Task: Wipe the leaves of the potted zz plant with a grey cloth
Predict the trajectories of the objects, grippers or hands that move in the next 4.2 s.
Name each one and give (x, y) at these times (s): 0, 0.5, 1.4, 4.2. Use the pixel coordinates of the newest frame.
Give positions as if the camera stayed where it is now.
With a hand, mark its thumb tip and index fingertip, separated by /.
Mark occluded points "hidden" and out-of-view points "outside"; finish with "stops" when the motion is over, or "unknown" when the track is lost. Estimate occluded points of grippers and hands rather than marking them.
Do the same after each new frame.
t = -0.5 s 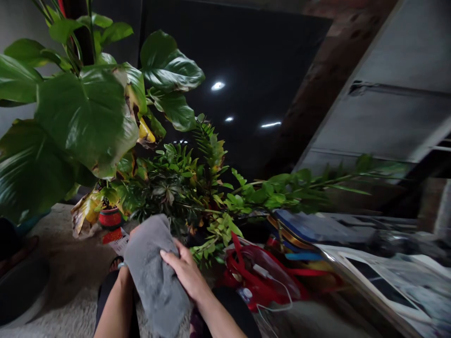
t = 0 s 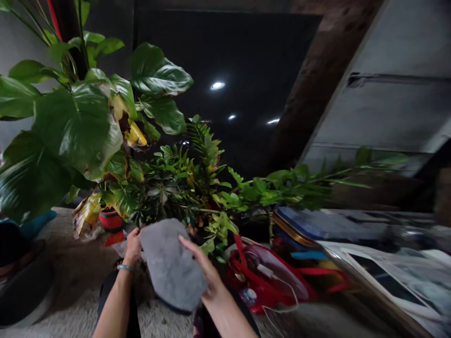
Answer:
grey cloth: (171, 264) (181, 250) (163, 280) (183, 267)
left hand: (149, 232)/(145, 232) (147, 234)/(144, 230) (146, 237)/(141, 235) (145, 244)/(152, 246)
right hand: (183, 241)/(180, 238) (188, 234)/(182, 236) (169, 256)/(168, 255) (193, 267)/(184, 249)

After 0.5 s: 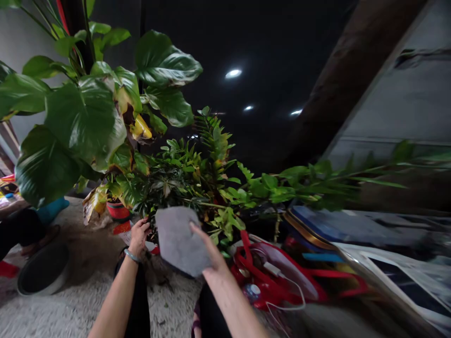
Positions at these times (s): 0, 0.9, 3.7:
grey cloth: (182, 240) (163, 266) (182, 255)
left hand: (151, 225)/(148, 221) (149, 227)/(145, 225) (147, 233)/(154, 236)
right hand: (189, 225)/(184, 227) (170, 245)/(169, 244) (191, 255)/(184, 239)

